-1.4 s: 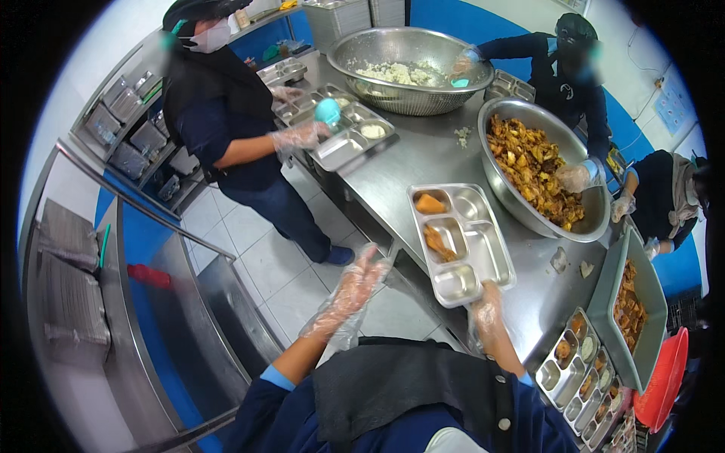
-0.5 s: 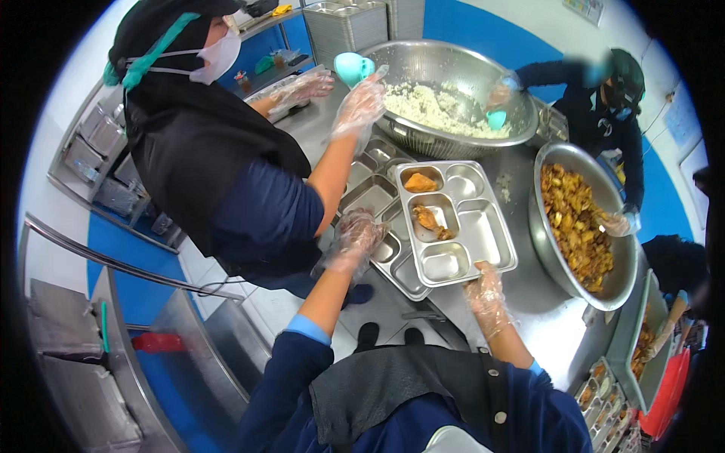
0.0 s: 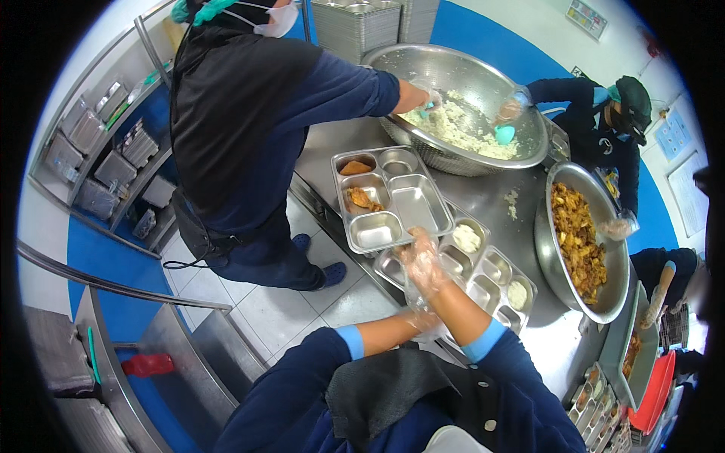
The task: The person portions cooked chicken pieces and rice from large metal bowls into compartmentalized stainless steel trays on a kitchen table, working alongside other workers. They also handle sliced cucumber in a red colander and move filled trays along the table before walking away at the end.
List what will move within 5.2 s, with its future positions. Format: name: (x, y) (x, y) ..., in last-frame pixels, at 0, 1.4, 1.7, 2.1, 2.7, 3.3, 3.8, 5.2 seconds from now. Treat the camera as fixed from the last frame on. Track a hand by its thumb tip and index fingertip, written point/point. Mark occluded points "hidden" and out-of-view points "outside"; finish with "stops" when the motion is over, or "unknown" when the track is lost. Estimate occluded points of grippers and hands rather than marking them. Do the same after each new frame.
steel compartment tray with rice: (444, 249) (457, 256) (457, 258) (433, 246) (462, 250) stops
steel compartment tray with rice: (498, 292) (517, 313) (517, 313) (506, 307) stops
chicken drumstick: hidden hidden hidden hidden hidden hidden (547, 235) (507, 341)
left hand: (466, 316)/(471, 295) (463, 325)/(471, 303) (454, 290)/(454, 259) (397, 217)/(385, 211) (437, 250)/(433, 228) (416, 273)/(408, 254) (414, 279)/(406, 261) (448, 261)/(442, 240)
right hand: (410, 227)/(405, 225) (444, 266)/(446, 257) (523, 347)/(532, 345) (513, 336)/(517, 337) (584, 264)/(585, 257) (589, 249)/(590, 250) (559, 242)/(555, 229) (574, 261)/(573, 245)

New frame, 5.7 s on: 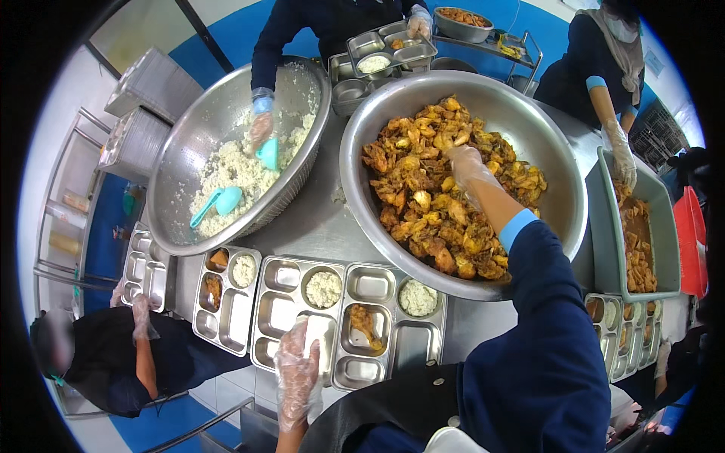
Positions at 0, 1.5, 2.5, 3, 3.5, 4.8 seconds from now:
steel compartment tray with chicken and tofu: (227, 299) (249, 306) (337, 319) stops
steel compartment tray with rice: (299, 318) (336, 328) (434, 335) stops
steel compartment tray with rice: (391, 325) (430, 329) (479, 333) stops
steel compartment tray: hidden (202, 290) (202, 290) (202, 290) (202, 290) (253, 299)
golden chicken piece: (457, 162) (322, 318) (410, 340) stops
left hand: (318, 343)/(305, 321) (289, 333)/(280, 320) (319, 357)/(307, 342) (316, 358)/(306, 340) (317, 357)/(307, 340) (256, 338)/(246, 312)
right hand: (461, 183)/(454, 161) (304, 327)/(316, 317) (491, 169)/(489, 165) (430, 180)/(421, 159) (418, 202)/(416, 192) (408, 239)/(395, 216)

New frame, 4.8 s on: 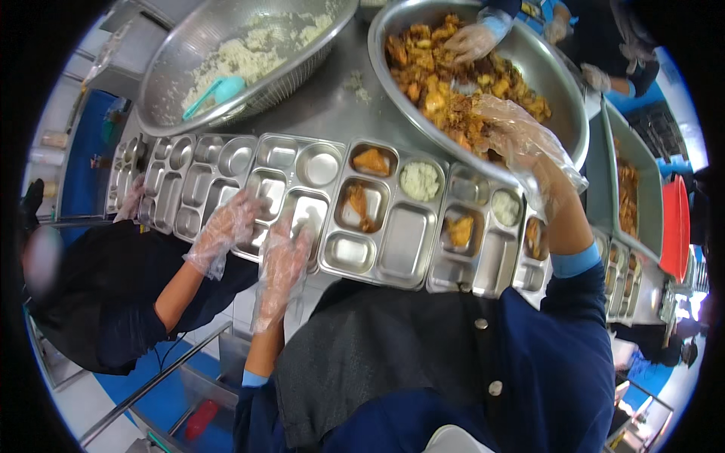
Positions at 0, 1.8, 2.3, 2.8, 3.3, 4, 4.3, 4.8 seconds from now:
browned chicken piece: (476, 127) (271, 196) stops
yellow chicken piece: hidden hidden hidden hidden (476, 79) (460, 67) (295, 147) (234, 179)
left hand: (305, 235)/(292, 208) (333, 246)/(321, 224) (333, 247)/(323, 223) (332, 245)/(321, 223) (333, 245)/(321, 225) (340, 241)/(329, 217) (332, 238)/(314, 210) (253, 291)/(238, 274)
right hand: (484, 135)/(473, 116) (443, 70)/(443, 72) (454, 82)/(416, 55) (487, 85)/(480, 83) (473, 86)/(477, 84) (476, 69)/(468, 63) (310, 132)/(305, 128) (207, 177)/(205, 169)

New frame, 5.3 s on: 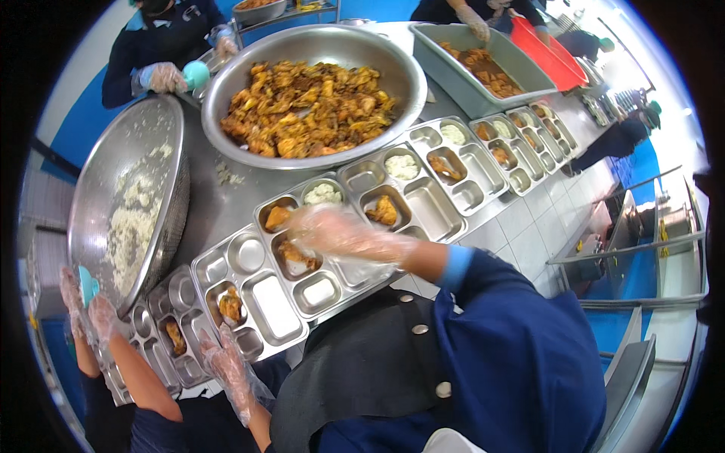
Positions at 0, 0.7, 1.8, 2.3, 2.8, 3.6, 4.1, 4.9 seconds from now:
steel compartment tray with chicken and tofu: (317, 249) (317, 249) (317, 249) (317, 249) (270, 258) (331, 239) (334, 241) (293, 266)
steel compartment tray with rice: (401, 200) (401, 200) (401, 200) (401, 200) (401, 200) (401, 200) (401, 200) (365, 233)
steel compartment tray with rice: (459, 164) (465, 172) (464, 174) (464, 174) (464, 174) (464, 174) (464, 174) (445, 195)
fried tofu triangle: hidden hidden hidden hidden (461, 83) (361, 183) stops
fried tofu triangle: hidden hidden hidden hidden (464, 87) (444, 132) (430, 162) (430, 162)
left hand: (224, 334)/(201, 330) (418, 229)/(400, 212) (441, 203)/(426, 198) (406, 205)/(380, 205) (310, 259)/(297, 259) (387, 231)/(364, 235) (389, 232)/(362, 234) (262, 263)/(253, 259)
right hand: (303, 240)/(298, 232) (475, 209)/(475, 207) (463, 84)/(454, 76) (478, 112)/(465, 109) (469, 90)/(462, 90) (379, 181)/(374, 171) (436, 102)/(429, 96) (516, 162)/(519, 157)

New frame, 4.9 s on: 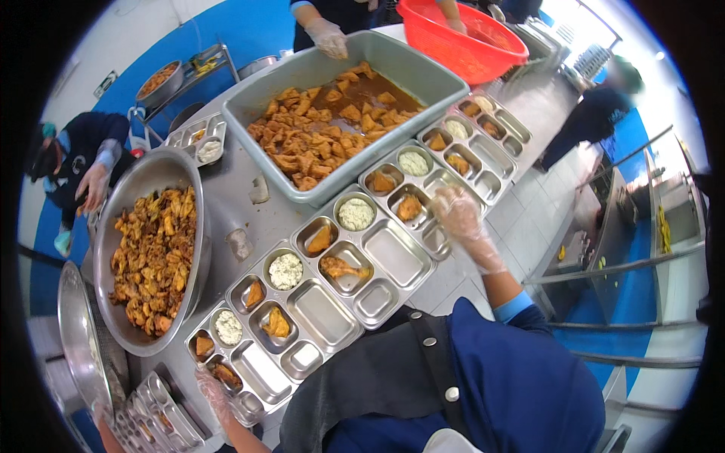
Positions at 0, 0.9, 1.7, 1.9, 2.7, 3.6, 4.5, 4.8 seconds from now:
steel compartment tray with chicken and tofu: (236, 365) (244, 335) (357, 248) (374, 236) (401, 191) stops
steel compartment tray with rice: (292, 314) (297, 297) (418, 193) (419, 186) (437, 142) stops
steel compartment tray with rice: (362, 255) (377, 234) (463, 159) (464, 151) (478, 125) stops
steel tray with rice, chicken and tofu: (417, 198) (430, 184) (494, 129) (490, 125) (493, 107) stops
steel tray with rice, chicken and tofu: (467, 159) (468, 156) (522, 107) (518, 105) hidden hidden hidden hidden
steel tray with rice, chicken and tofu: (495, 125) (500, 123) (542, 90) (534, 87) hidden hidden hidden hidden
handful of cucumber slices: hidden hidden hidden hidden hidden hidden (392, 66) (437, 50)
left hand: (207, 371)/(199, 368) (224, 327)/(216, 327) (305, 271)/(291, 273) (319, 258)/(302, 265) (322, 251)/(318, 256) (329, 248)/(331, 251) (327, 247)/(332, 250) (335, 229)/(328, 233)
right hand: (435, 201)/(439, 191) (497, 154)/(507, 145) (511, 141)/(519, 136) (507, 139)/(514, 133) (402, 64)/(397, 61) (383, 78)/(375, 79) (404, 62)/(402, 66) (443, 46)/(436, 50)

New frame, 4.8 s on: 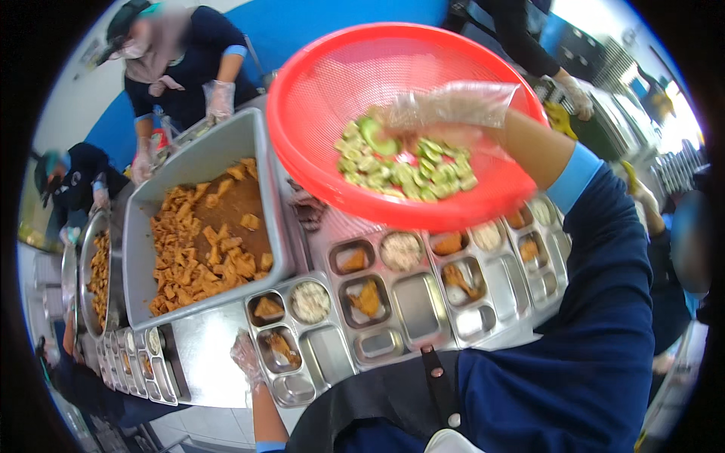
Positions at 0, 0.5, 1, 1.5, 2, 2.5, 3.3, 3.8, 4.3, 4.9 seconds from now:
handful of cucumber slices: (382, 138) (489, 312) (475, 312) (479, 324) stops
handful of cucumber slices: hidden hidden hidden hidden hidden hidden (398, 152) (398, 72) (372, 442) (339, 407)
left hand: (247, 335)/(245, 334) (246, 325)/(255, 325) (249, 322)/(257, 320) (255, 327)/(263, 326) (243, 339)/(253, 345) (243, 347)/(251, 352) (243, 346)/(251, 352) (245, 333)/(255, 339) (227, 357)/(237, 351) (171, 395)/(170, 388)
right hand: (378, 130)/(382, 137) (484, 310)/(480, 309) (488, 308)/(490, 305) (497, 302)/(495, 295) (441, 123)/(441, 120) (417, 122)/(418, 127) (398, 146)/(393, 149) (397, 89)/(390, 84) outside/(375, 442) (336, 423)/(340, 407)

